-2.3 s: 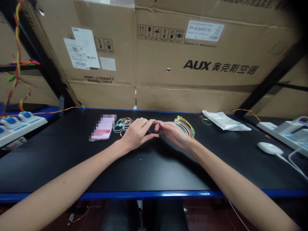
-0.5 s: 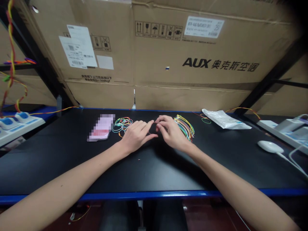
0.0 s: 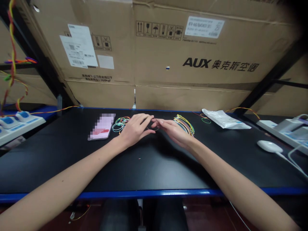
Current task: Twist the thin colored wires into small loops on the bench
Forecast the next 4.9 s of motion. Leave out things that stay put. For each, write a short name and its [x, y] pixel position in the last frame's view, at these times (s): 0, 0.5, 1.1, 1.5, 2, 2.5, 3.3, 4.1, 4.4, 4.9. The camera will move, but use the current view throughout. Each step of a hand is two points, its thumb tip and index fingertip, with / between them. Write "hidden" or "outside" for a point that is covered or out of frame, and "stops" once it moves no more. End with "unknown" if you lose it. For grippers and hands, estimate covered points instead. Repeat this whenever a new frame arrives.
thin brown wire: [154, 124] [157, 127] [156, 127] [155, 129] [155, 128] [155, 130] [156, 128] [158, 129] stops
left hand: [154, 132]/[155, 118] [154, 135]/[156, 121] [155, 132]/[155, 123] [155, 134]/[152, 124] [156, 126]/[155, 133] [157, 129]/[154, 136] [156, 128]/[156, 134] [157, 127]/[155, 134] [156, 125]/[160, 132] [157, 128]/[157, 136]
right hand: [159, 121]/[153, 127] [157, 124]/[155, 130] [158, 126]/[159, 135] [157, 127]/[156, 132] [159, 126]/[157, 130] [157, 127]/[151, 130] [160, 126]/[154, 127] [159, 125]/[154, 121] [159, 124]/[154, 118] [159, 125]/[154, 122]

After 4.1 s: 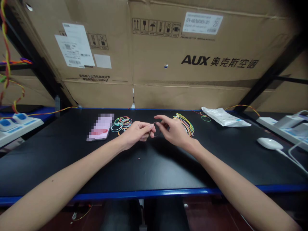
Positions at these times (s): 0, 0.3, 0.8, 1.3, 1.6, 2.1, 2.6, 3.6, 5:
left hand: [156, 126]/[154, 134] [155, 125]/[159, 131] [156, 128]/[156, 135] [152, 122]/[151, 128] [154, 124]/[156, 129] [152, 120]/[154, 128] [153, 123]/[155, 127] [154, 124]/[158, 129] [156, 126]/[159, 130]

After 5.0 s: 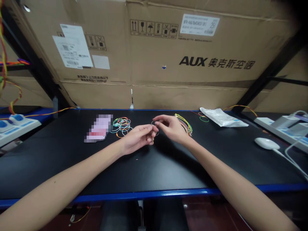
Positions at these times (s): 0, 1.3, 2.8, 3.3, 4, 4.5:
left hand: [154, 127]/[158, 130] [155, 128]/[156, 133] [155, 128]/[155, 135] [155, 128]/[155, 133] [148, 123]/[151, 123] [152, 125]/[156, 133]

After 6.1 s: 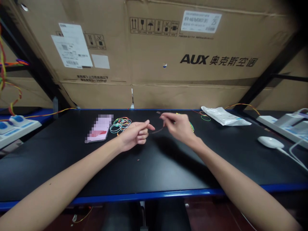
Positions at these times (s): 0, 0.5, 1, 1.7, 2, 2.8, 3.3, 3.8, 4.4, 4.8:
thin brown wire: [161, 128] [165, 127] [173, 133] [169, 135] [171, 133] [171, 132] [176, 127] hidden hidden hidden
left hand: [151, 121]/[153, 129] [153, 123]/[158, 127] [153, 132]/[155, 126] [151, 132]/[152, 132] [151, 132]/[151, 132] [152, 137]/[152, 133] [152, 138]/[152, 134] [152, 138]/[151, 134] [149, 135]/[149, 126] [141, 128]/[139, 123]
right hand: [162, 118]/[159, 123] [165, 113]/[162, 116] [162, 125]/[157, 124] [156, 131]/[156, 137] [158, 131]/[159, 137] [165, 115]/[159, 124] [175, 118]/[176, 113] [175, 124]/[175, 117] [152, 137]/[154, 125] unknown

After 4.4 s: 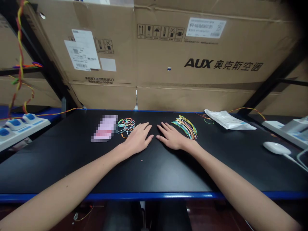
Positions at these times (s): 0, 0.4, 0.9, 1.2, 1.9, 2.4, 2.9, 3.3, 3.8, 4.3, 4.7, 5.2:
thin white wire: hidden hidden [132, 131] [132, 130] [149, 128] [154, 126] [155, 127] [155, 127] [158, 127] [149, 124] [151, 128] [151, 126]
left hand: [152, 136]/[153, 127] [144, 129]/[143, 124] [133, 138]/[136, 128] [132, 135]/[136, 129] [150, 126]/[153, 117] [153, 130]/[153, 119] [153, 134]/[154, 121] [154, 134]/[153, 125] [157, 132]/[156, 134] [155, 129]/[153, 131] [155, 135]/[153, 136] [155, 134]/[153, 135]

